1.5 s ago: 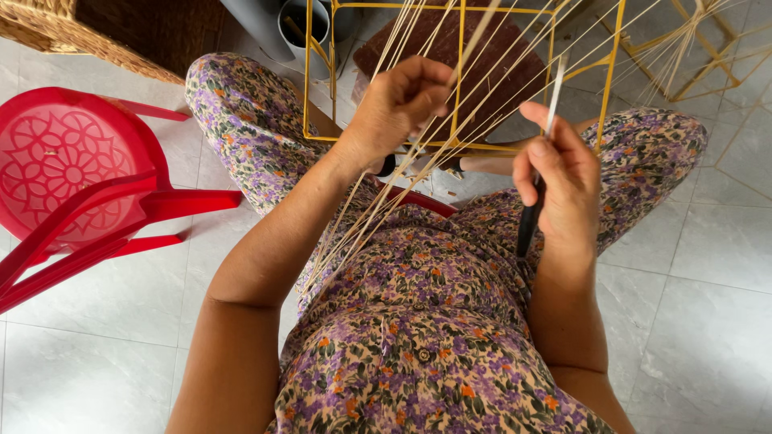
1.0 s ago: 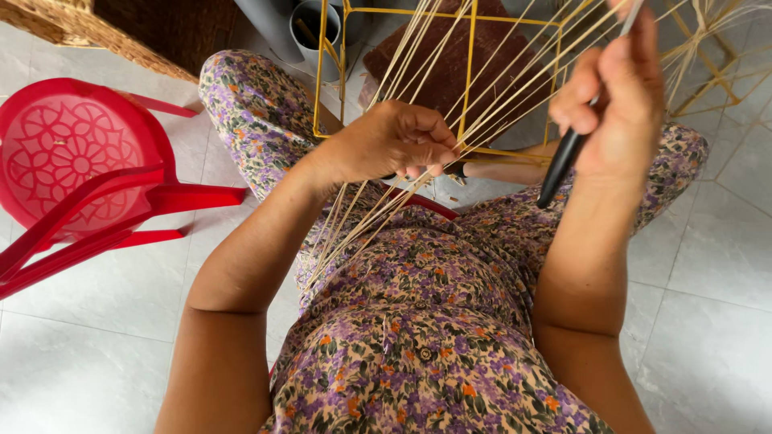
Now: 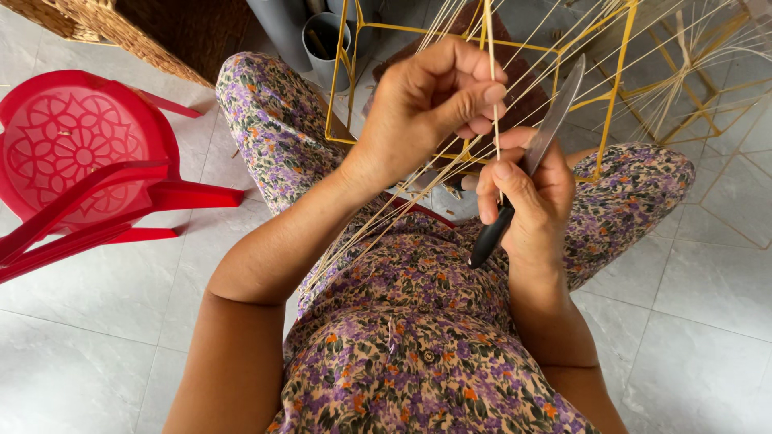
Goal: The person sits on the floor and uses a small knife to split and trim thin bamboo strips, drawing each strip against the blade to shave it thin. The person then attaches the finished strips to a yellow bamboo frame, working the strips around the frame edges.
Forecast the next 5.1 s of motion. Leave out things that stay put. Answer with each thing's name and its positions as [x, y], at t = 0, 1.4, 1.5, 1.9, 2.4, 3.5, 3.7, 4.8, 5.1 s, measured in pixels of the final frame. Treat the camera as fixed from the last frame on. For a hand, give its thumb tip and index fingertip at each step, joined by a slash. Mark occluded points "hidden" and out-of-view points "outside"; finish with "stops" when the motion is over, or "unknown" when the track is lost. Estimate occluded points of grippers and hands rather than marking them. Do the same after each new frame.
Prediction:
small knife with black handle: [528, 163] [485, 179] [486, 180] [484, 186] [488, 191] [491, 192] [491, 192] [491, 179] [517, 167]
thin bamboo strip: [492, 78] [520, 124] [519, 130] [527, 151] [528, 148] [529, 161] [531, 160] [530, 143] [540, 144]
left hand: [486, 82]/[490, 65] [472, 167]/[471, 159] [470, 167]/[466, 162] [467, 187]/[460, 181] [457, 186]/[453, 180] [465, 204]/[464, 193] [454, 208]/[452, 203] [436, 199]/[444, 187] [430, 206]/[436, 196]
right hand: [504, 165]/[505, 145] [482, 188]/[482, 135] [479, 188]/[483, 138] [477, 194]/[490, 164] [482, 202]/[493, 155] [489, 199]/[493, 168] [485, 199]/[493, 174] [489, 185]/[486, 164] [517, 170]/[511, 154]

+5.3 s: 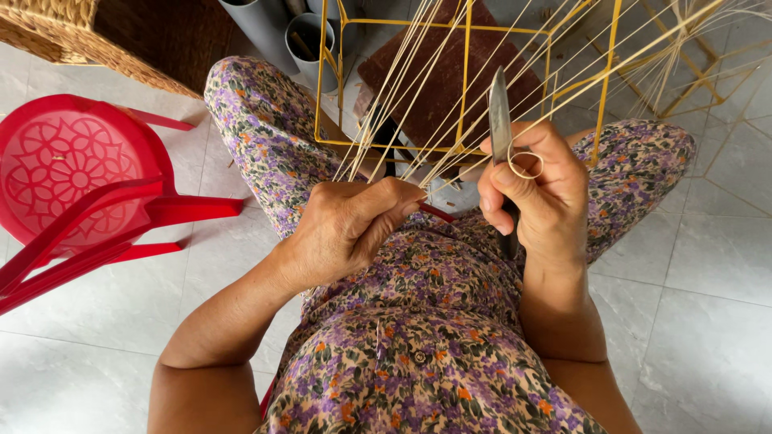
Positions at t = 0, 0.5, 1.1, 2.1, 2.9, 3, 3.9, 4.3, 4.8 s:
small knife with black handle: [503, 157] [483, 166] [498, 156] [568, 134] [505, 151] [501, 152] [489, 153] [491, 155] [503, 149]
thin bamboo strip: [525, 131] [519, 136] [524, 129] [544, 140] [487, 144] [487, 142] [503, 100] [502, 100] [494, 100]
left hand: [416, 206]/[419, 195] [454, 180]/[457, 164] [445, 188]/[454, 169] [402, 221]/[409, 210] [473, 149]/[486, 142] [468, 149]/[485, 143] [483, 98]/[501, 91] [482, 97]/[502, 95] [486, 146]/[513, 104]
right hand: [500, 161]/[494, 147] [484, 173]/[485, 153] [497, 163]/[493, 148] [551, 131]/[549, 119] [493, 159]/[533, 119] [490, 159]/[532, 125] [481, 167]/[507, 123] [487, 169]/[512, 125] [495, 169]/[517, 126]

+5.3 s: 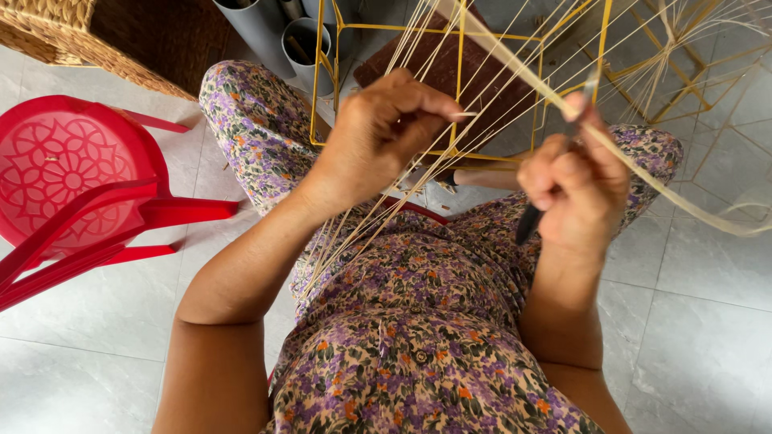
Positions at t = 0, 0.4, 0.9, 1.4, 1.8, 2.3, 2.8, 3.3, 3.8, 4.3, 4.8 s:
small knife with black handle: [564, 151] [564, 152] [548, 157] [620, 142] [638, 153] [438, 139] [472, 149] [558, 147] [451, 151] [448, 147] [487, 137]
thin bamboo strip: [482, 48] [404, 73] [416, 126] [418, 156] [336, 96] [399, 102] [415, 93] [363, 6] [443, 161] [445, 131] [417, 117]
left hand: [439, 119]/[456, 112] [379, 68]/[380, 45] [414, 132]/[413, 122] [411, 157]/[412, 150] [339, 17]/[354, 29] [407, 10]/[426, 18] outside outside/[216, 10] [403, 201]/[414, 193] [429, 180]/[423, 158] [412, 138]/[401, 130]
right hand: [562, 162]/[567, 109] [581, 157]/[565, 114] [559, 161]/[556, 95] [640, 133]/[669, 97] [681, 130]/[641, 113] [403, 140]/[399, 136] [451, 152]/[445, 170] [553, 135]/[506, 101] [465, 150]/[423, 101] [461, 128]/[433, 127] [495, 127]/[473, 78]

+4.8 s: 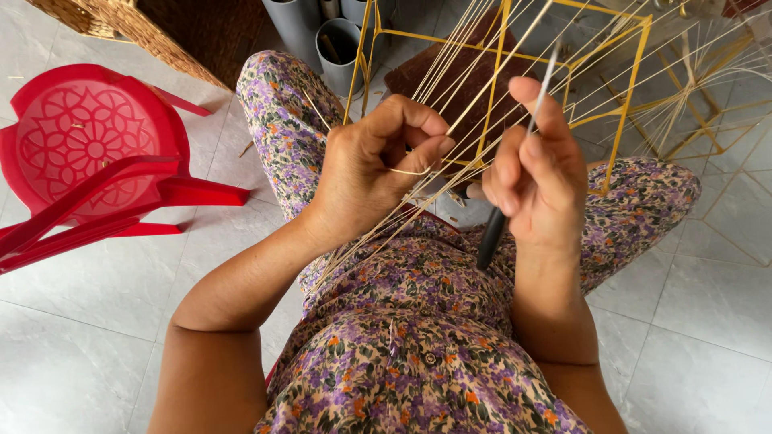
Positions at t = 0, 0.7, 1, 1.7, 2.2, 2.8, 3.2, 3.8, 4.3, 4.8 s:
small knife with black handle: [522, 151] [473, 178] [476, 172] [481, 180] [479, 177] [559, 153] [545, 156] [488, 183] [548, 159] [487, 182]
thin bamboo strip: [456, 124] [511, 147] [506, 144] [513, 141] [512, 144] [517, 175] [520, 158] [513, 159] [521, 175] [518, 151]
left hand: [448, 144]/[439, 134] [454, 173]/[449, 168] [452, 184]/[453, 178] [455, 166]/[452, 158] [459, 175]/[456, 173] [459, 208]/[460, 200] [488, 186]/[490, 171] [468, 185]/[464, 177] [460, 212]/[465, 196] [461, 174]/[453, 171]
right hand: [532, 142]/[515, 93] [468, 183]/[474, 148] [481, 173]/[477, 158] [477, 188]/[484, 141] [474, 184]/[485, 153] [554, 151]/[549, 144] [536, 164]/[540, 138] [482, 191]/[494, 162] [542, 168]/[542, 164] [481, 189]/[492, 159]

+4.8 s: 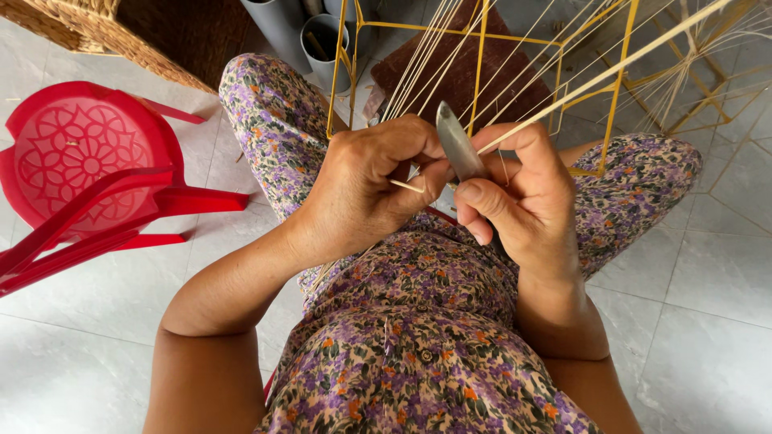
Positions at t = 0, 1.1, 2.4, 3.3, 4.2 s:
small knife with black handle: [472, 172] [470, 169] [471, 166] [464, 172] [553, 129]
left hand: [444, 166]/[436, 164] [441, 176]/[444, 166] [432, 182]/[428, 175] [435, 178]/[436, 170] [402, 200]/[402, 197]
right hand: [466, 180]/[476, 148] [468, 176]/[472, 155] [469, 169]/[471, 142] [463, 179]/[459, 142] [548, 120]/[533, 114]

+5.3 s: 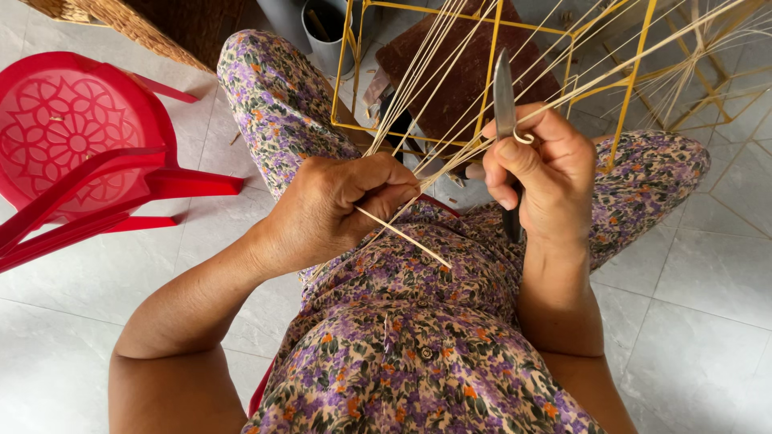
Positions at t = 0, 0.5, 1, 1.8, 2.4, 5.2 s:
small knife with black handle: [507, 142] [537, 128] [494, 153] [484, 166] [495, 169] [616, 184]
thin bamboo strip: [482, 146] [492, 142] [473, 168] [446, 116] [440, 127] hidden
left hand: [413, 197]/[414, 189] [400, 201]/[404, 194] [458, 170]/[470, 152] [451, 144]/[471, 105] [442, 156]/[473, 115] unknown
right hand: [505, 137]/[496, 134] [535, 123]/[530, 103] [493, 158]/[496, 120] [471, 177]/[533, 96] [498, 170]/[499, 110] [642, 169]/[631, 154]

